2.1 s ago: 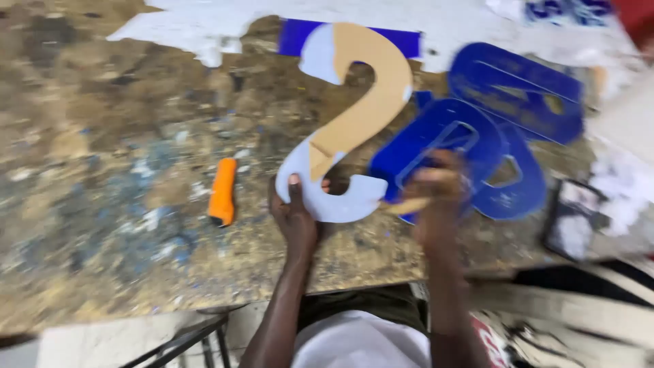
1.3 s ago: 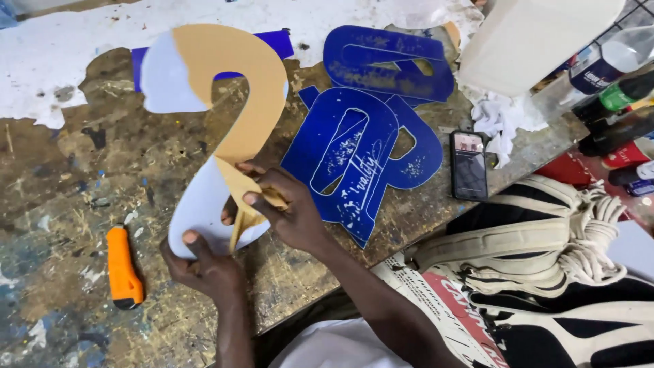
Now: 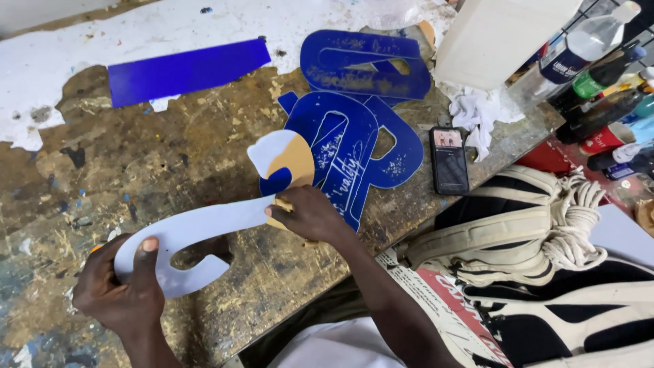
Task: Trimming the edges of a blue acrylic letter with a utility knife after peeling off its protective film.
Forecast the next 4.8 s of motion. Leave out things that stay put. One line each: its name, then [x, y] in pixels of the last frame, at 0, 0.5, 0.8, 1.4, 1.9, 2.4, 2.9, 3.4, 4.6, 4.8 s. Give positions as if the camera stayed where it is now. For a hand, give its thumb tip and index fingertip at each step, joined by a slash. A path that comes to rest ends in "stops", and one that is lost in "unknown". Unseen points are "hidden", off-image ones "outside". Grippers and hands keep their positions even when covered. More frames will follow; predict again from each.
blue and white acrylic letter S: [227, 217] [237, 220] [228, 221] [211, 185] [224, 157] [283, 148] [265, 180] [230, 183] [218, 199] [216, 200]
tan protective film: [290, 184] [303, 206] [295, 213] [294, 216] [294, 220] [268, 250] [264, 252] [291, 246] [292, 188] [291, 189]
left hand: [147, 238]/[132, 238] [189, 229]/[178, 220] [280, 255]/[283, 240] [261, 207]/[254, 200] [242, 220]/[223, 197] [245, 203]/[227, 177] [213, 223]/[238, 228] [146, 227]/[173, 226] [138, 235]/[159, 230] [135, 235]/[158, 230]
right hand: [264, 209]/[292, 218] [282, 218]/[307, 216] [280, 219]/[282, 198] [289, 215]/[288, 205] [282, 201]/[291, 194] [235, 240]/[245, 243] [250, 247]/[256, 235] [279, 242]/[281, 243] [288, 185]/[278, 182] [286, 185]/[277, 185]

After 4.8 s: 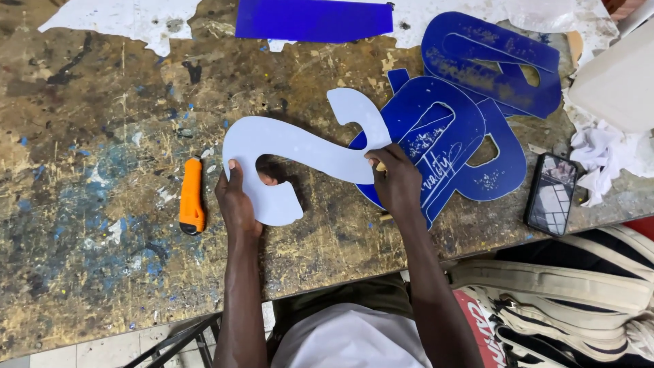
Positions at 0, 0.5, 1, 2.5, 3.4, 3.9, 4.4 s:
tan protective film: [378, 165] [375, 163] [395, 175] [391, 210] [334, 214] [377, 202] [319, 223]
left hand: [234, 158]/[251, 160] [235, 158]/[252, 159] [247, 164]/[238, 153] [246, 166]/[217, 153] [311, 179]/[297, 148] [364, 210]/[367, 187] [313, 188]/[291, 158]
right hand: [374, 159]/[366, 156] [369, 163]/[368, 162] [386, 152]/[383, 149] [396, 166]/[384, 160] [312, 214]/[311, 207] [366, 187]/[356, 200] [334, 229]/[313, 220]

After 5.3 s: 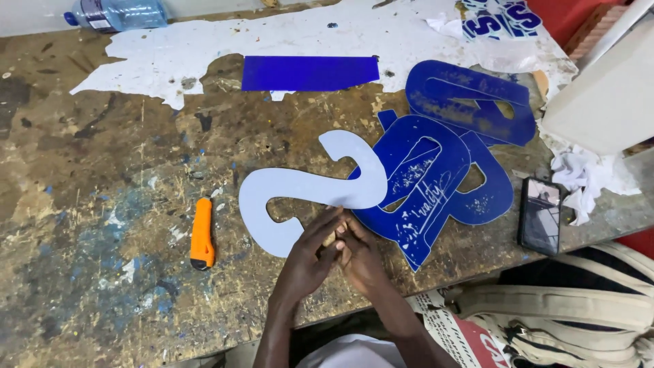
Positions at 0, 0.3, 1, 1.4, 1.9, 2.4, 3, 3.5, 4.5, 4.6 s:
blue and white acrylic letter S: [315, 188] [315, 188] [313, 186] [315, 188] [261, 142] [244, 179] [245, 183] [271, 180] [255, 187] [255, 189]
orange utility knife: [202, 234] [202, 234] [202, 234] [202, 234] [202, 234] [202, 234] [198, 214] [192, 223] [298, 200] [308, 191]
left hand: [341, 244]/[345, 219] [315, 227]/[321, 208] [313, 254]/[297, 215] [315, 245]/[301, 212] [196, 213]/[216, 219] [185, 236]/[202, 234] [186, 242]/[200, 235] [227, 233]/[226, 225] [253, 231]/[249, 206] [241, 236]/[243, 215]
right hand: [337, 223]/[330, 203] [317, 245]/[316, 218] [377, 178]/[390, 153] [366, 215]/[361, 199] [334, 229]/[329, 207] [306, 201]/[305, 191] [327, 207]/[320, 195] [306, 230]/[301, 213] [305, 205]/[299, 197] [317, 203]/[309, 189]

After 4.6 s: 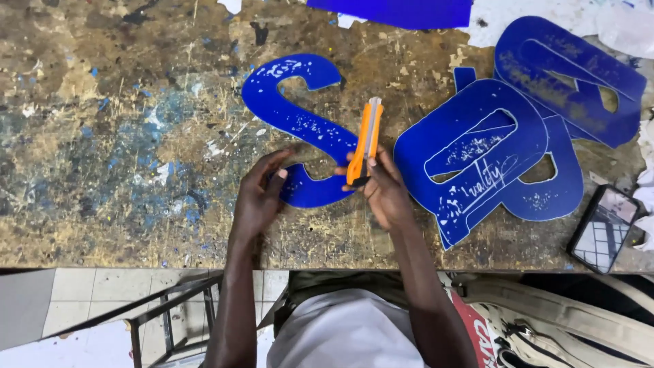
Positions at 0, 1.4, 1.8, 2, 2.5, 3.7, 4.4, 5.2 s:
blue and white acrylic letter S: [306, 126] [279, 150] stops
orange utility knife: [365, 143] [363, 174] [343, 191] [344, 189] [344, 188] [342, 191] [346, 181] [341, 189]
left hand: [280, 173]/[287, 151] [324, 182]/[317, 167] [326, 179]/[329, 167] [326, 180]/[329, 168] [326, 180]/[329, 168] [326, 179]/[332, 171] [324, 182]/[335, 165] [325, 182]/[329, 169]
right hand: [368, 158]/[361, 140] [365, 186]/[358, 156] [354, 205]/[339, 186] [354, 204]/[336, 186] [355, 204]/[337, 187] [353, 206]/[336, 186] [358, 194]/[336, 175] [353, 204]/[338, 187]

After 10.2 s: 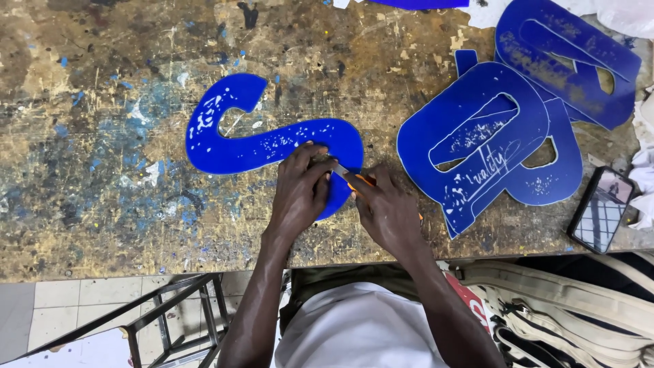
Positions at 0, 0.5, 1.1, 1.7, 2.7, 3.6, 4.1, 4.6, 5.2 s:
orange utility knife: [358, 185] [358, 182] [365, 183] [353, 186] [343, 181] [362, 180] [351, 169] stops
left hand: [327, 175]/[337, 167] [328, 176]/[329, 161] [327, 161]/[325, 145] [301, 144]/[302, 146] [266, 151]/[265, 145] [285, 164]/[295, 169] [285, 177]/[293, 169] [294, 175]/[294, 175] [291, 182]/[298, 163]
right hand: [363, 193]/[342, 175] [353, 190]/[335, 176] [362, 188]/[341, 174] [350, 188]/[340, 170] [342, 184]/[328, 165] [353, 187]/[333, 177] [339, 177]/[319, 170] stops

